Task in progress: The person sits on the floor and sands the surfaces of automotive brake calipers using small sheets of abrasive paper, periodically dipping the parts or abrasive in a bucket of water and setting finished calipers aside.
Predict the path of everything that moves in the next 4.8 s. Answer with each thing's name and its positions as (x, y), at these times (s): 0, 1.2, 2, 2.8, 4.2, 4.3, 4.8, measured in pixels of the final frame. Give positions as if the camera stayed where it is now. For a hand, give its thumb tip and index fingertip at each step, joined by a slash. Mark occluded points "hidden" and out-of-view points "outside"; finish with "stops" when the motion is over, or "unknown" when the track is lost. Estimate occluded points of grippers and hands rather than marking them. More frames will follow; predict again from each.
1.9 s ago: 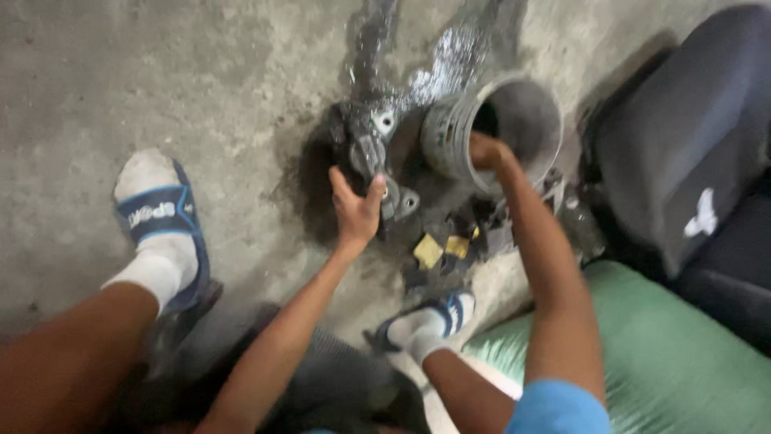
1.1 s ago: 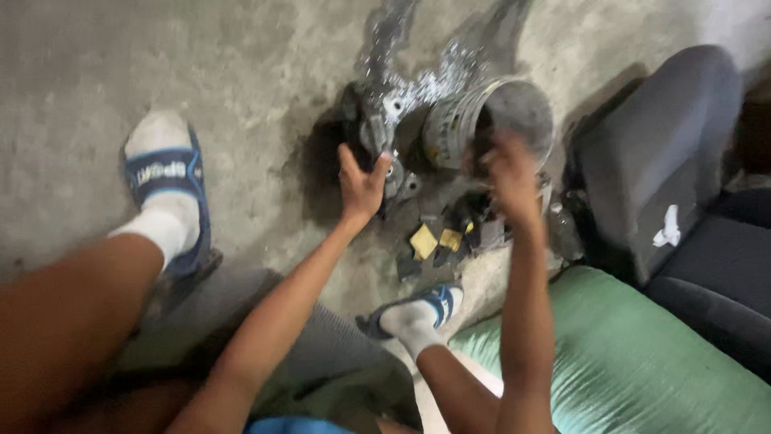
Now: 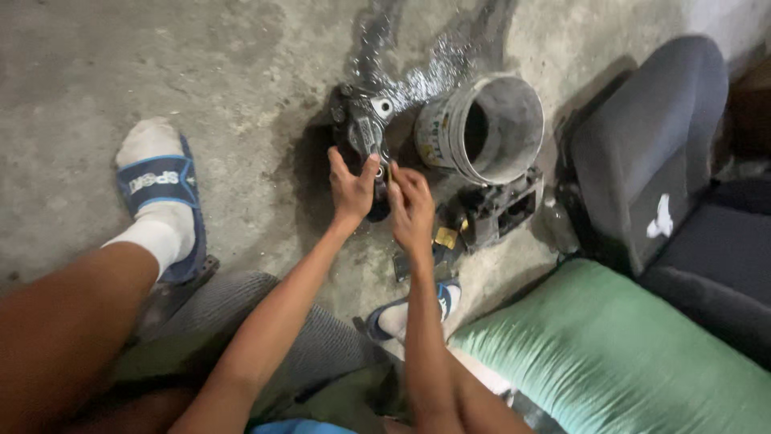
small yellow-backed sandpaper sheet: (390, 174) (368, 128) (365, 117) (375, 161) (365, 90) (381, 103) (373, 99)
left hand: (377, 155)/(337, 143) (358, 157)/(343, 152) (360, 149)/(335, 141) (357, 147)/(335, 140) (369, 148)/(338, 139) (371, 149)/(344, 142) (364, 148)/(340, 143)
right hand: (391, 183)/(392, 167) (375, 145)/(385, 155) (371, 122)/(381, 131) (377, 152)/(385, 159) (367, 95)/(379, 87) (373, 102)/(383, 87) (356, 98)/(367, 93)

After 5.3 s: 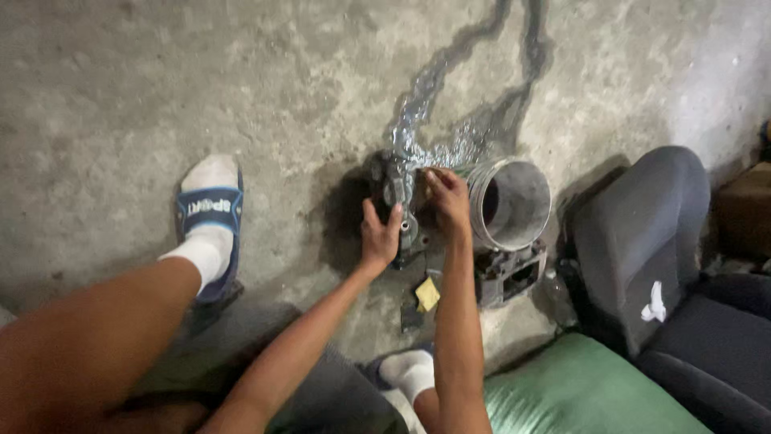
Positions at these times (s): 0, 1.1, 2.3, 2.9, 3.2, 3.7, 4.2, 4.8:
wet dark metal brake caliper: (395, 205) (399, 199) (404, 203) (401, 205) (412, 211) stops
small yellow-backed sandpaper sheet: (425, 176) (446, 254) (456, 249) (464, 263) (453, 239) (472, 226) (471, 219) (469, 211)
left hand: (398, 208)/(369, 198) (413, 207)/(367, 190) (404, 182)/(388, 159) (391, 161)/(357, 137) (391, 162)/(373, 141) (473, 214)/(472, 206) (448, 191)/(449, 181) (455, 206)/(454, 203)
right hand: (424, 172)/(423, 166) (448, 251)/(449, 247) (455, 258)/(463, 260) (460, 254)/(464, 257) (460, 244)/(463, 248) (470, 247)/(466, 253) (476, 280)/(467, 279) (462, 232)/(461, 218)

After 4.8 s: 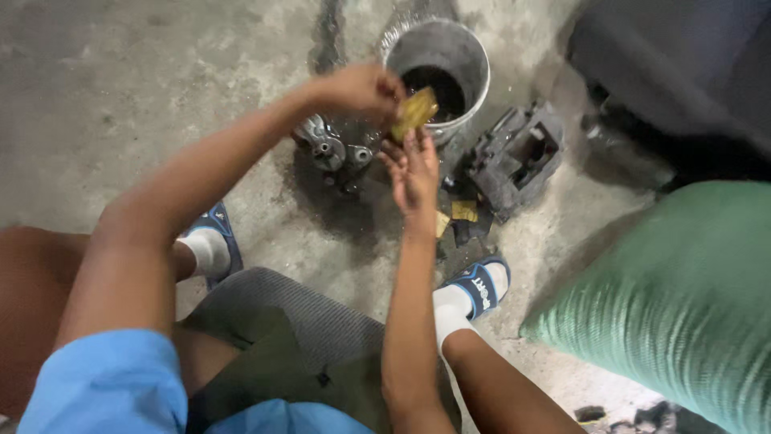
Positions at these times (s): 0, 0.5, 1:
small yellow-backed sandpaper sheet: (414, 112) (394, 167) (402, 169)
left hand: (395, 116)/(399, 114) (324, 166)/(357, 116) (324, 174)/(347, 120)
right hand: (415, 136)/(415, 124) (396, 149)/(399, 145) (403, 153)/(401, 154)

